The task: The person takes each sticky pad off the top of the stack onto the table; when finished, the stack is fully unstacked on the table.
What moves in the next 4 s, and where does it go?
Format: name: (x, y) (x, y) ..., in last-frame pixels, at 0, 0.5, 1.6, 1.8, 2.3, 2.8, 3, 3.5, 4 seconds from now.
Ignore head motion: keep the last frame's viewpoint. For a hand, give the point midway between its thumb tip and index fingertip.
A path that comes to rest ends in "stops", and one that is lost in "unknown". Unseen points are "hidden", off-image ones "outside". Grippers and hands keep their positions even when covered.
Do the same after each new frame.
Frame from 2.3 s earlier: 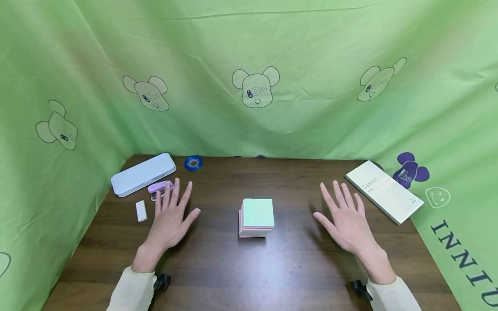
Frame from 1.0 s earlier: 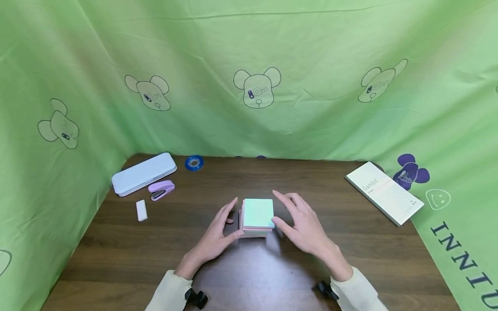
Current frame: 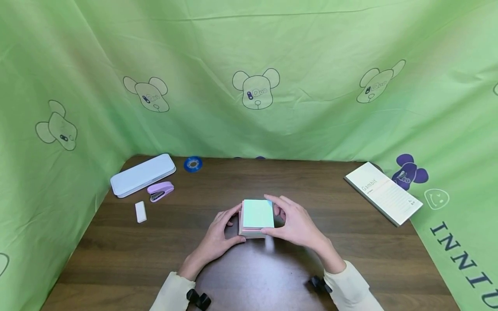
green sticky pad: (258, 213) (258, 214) (281, 181) (280, 180) (279, 183) (278, 178) (278, 176) stops
right hand: (266, 215) (266, 219) (288, 186) (289, 183) (288, 185) (286, 179) (286, 175) stops

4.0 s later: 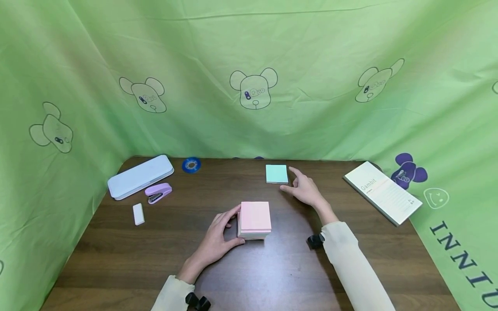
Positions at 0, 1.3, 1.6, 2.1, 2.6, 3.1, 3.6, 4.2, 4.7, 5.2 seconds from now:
pink sticky pad: (255, 215) (255, 215) (256, 216) (258, 214) (278, 198) (298, 188) (301, 186) (299, 176) stops
right hand: (288, 177) (265, 217) (263, 221) (266, 219) (286, 203) (306, 191) (309, 186) (307, 181) stops

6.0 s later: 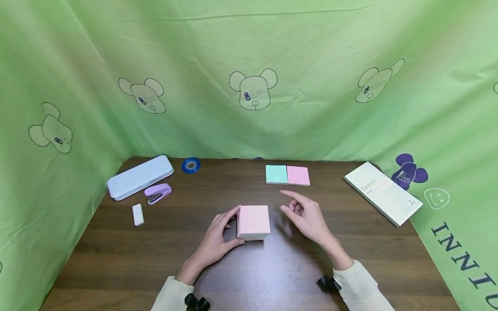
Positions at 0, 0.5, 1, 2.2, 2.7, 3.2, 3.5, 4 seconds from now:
pink sticky pad: (254, 219) (254, 219) (255, 219) (290, 199) (316, 192) (323, 193) (324, 191) (322, 182)
right hand: (285, 202) (265, 217) (262, 222) (297, 203) (324, 195) (332, 197) (332, 194) (331, 187)

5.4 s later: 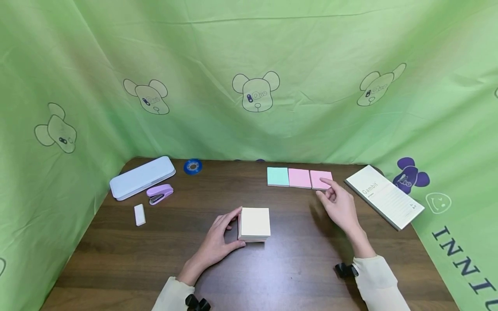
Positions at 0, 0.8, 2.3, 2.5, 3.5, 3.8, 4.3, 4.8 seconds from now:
pale yellow sticky pad: (255, 221) (255, 221) (261, 216) (267, 210) (279, 201) stops
right hand: (323, 186) (273, 215) (268, 221) (273, 214) (287, 202) stops

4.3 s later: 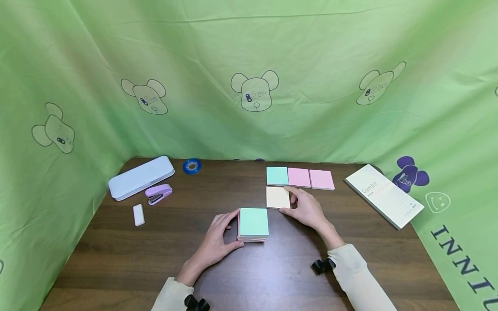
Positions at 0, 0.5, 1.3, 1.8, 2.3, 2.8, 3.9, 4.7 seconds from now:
green sticky pad: (254, 221) (254, 221) (254, 221) (254, 221) (253, 222) (255, 223) (303, 201) (302, 200)
right hand: (287, 200) (285, 200) (274, 212) (260, 225) (259, 224) (261, 227) (310, 204) (310, 202)

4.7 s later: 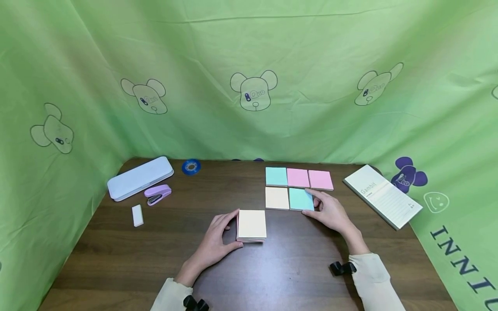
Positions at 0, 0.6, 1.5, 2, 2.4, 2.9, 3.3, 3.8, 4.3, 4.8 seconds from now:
pale yellow sticky pad: (252, 224) (252, 224) (252, 224) (252, 224) (253, 225) (260, 222) (285, 215) (317, 205) (329, 206) (326, 200)
right hand: (309, 202) (309, 201) (279, 211) (259, 227) (259, 228) (266, 226) (290, 219) (324, 209) (337, 207) (335, 205)

